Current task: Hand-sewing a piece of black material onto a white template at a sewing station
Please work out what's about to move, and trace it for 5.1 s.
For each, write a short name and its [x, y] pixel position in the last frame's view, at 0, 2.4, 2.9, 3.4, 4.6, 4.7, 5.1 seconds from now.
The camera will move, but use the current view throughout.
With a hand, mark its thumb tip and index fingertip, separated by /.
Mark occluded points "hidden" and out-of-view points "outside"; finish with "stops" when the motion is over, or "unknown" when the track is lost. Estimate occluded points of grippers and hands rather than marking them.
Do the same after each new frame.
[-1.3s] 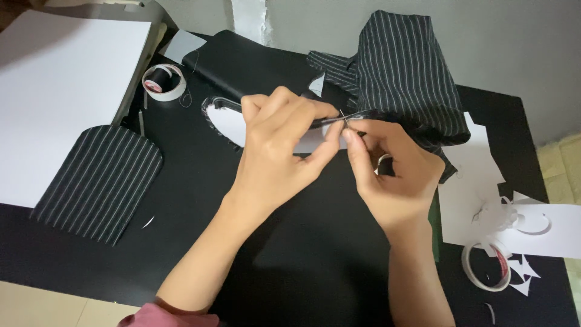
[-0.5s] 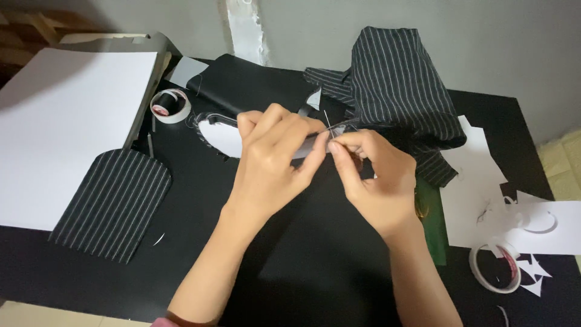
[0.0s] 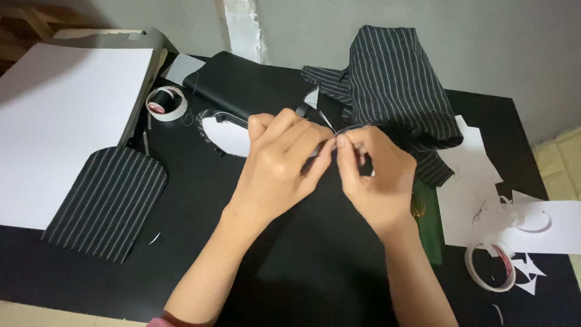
white template covered with black pinstriped fabric: [231, 137] [286, 182] [321, 186] [321, 186] [319, 195] stops
sewing needle with thread: [327, 122] hidden [340, 139] [341, 141] [338, 154] stops
left hand: [330, 134]/[325, 147] [298, 148]/[296, 154] [332, 150]/[334, 150] [330, 150]/[332, 152] [332, 158]/[335, 161] stops

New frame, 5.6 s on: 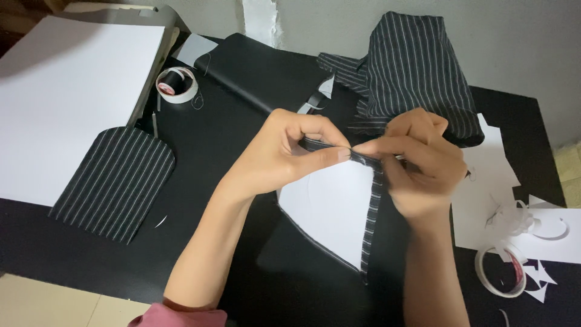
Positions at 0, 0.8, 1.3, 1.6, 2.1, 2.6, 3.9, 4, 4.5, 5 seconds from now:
white template covered with black pinstriped fabric: [325, 196] [323, 185] [312, 145] [247, 96] [144, 84] [268, 121] [323, 142] [248, 118] [256, 118] [250, 120]
left hand: [350, 155]/[353, 158] [347, 143]/[347, 146] [349, 126]/[341, 131] [260, 63]/[253, 73] [142, 42]/[140, 58] [257, 75]/[264, 75] [357, 123]/[351, 134] [359, 122]/[352, 136] [361, 129]/[357, 135] [352, 117]/[350, 126]
right hand: [376, 139]/[362, 149] [384, 134]/[379, 127] [377, 131]/[368, 140] [544, 146]/[515, 145] unknown

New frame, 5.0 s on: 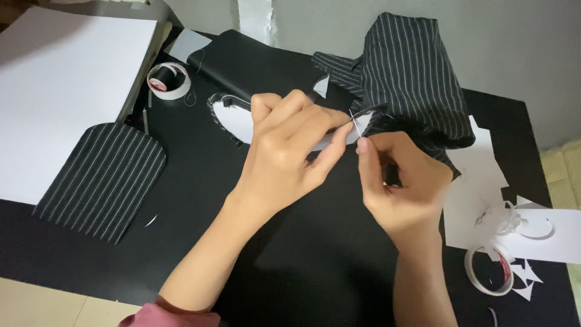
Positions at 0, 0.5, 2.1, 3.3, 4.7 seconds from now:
white template covered with black pinstriped fabric: [243, 123] [296, 126] [260, 155] [334, 179] [333, 190]
sewing needle with thread: [355, 124] [330, 94] hidden [360, 140] [358, 154]
left hand: [347, 121]/[345, 131] [331, 108]/[327, 114] [264, 117]/[267, 120] [346, 147]/[348, 148] [350, 156]/[352, 160]
right hand: [367, 141]/[369, 154] [417, 133]/[375, 129] unknown

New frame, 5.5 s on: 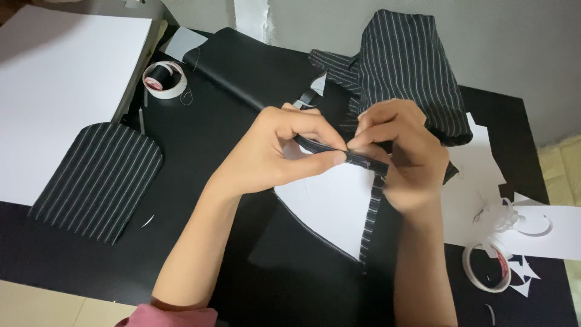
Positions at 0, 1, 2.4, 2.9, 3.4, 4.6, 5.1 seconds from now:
white template covered with black pinstriped fabric: [325, 196] [323, 172] [165, 79] [140, 75] [278, 80] [131, 73] [216, 90]
sewing needle with thread: [347, 150] [348, 122] hidden hidden hidden hidden hidden
left hand: [345, 156]/[348, 159] [341, 134]/[341, 138] [171, 39]/[169, 49] [143, 29]/[143, 49] [307, 81]/[296, 108] [125, 20]/[135, 43] [234, 50]/[227, 70]
right hand: [362, 136]/[355, 150] [355, 119]/[347, 137] [580, 170]/outside unknown

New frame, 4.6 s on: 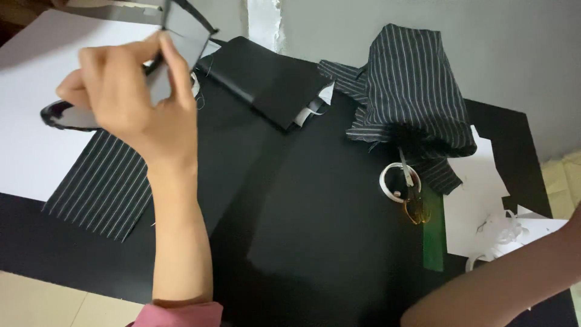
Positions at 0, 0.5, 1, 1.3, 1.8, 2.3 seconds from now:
white template covered with black pinstriped fabric: [158, 80] [237, 99] [368, 133] [369, 137] [347, 114] [310, 114]
sewing needle with thread: hidden hidden hidden [363, 157] [368, 151] [373, 144]
left hand: [157, 32]/[164, 53] [256, 62]/[248, 80] [354, 132]/[349, 131] [355, 130]/[349, 132] [339, 123]/[335, 117] [347, 142]/[356, 132]

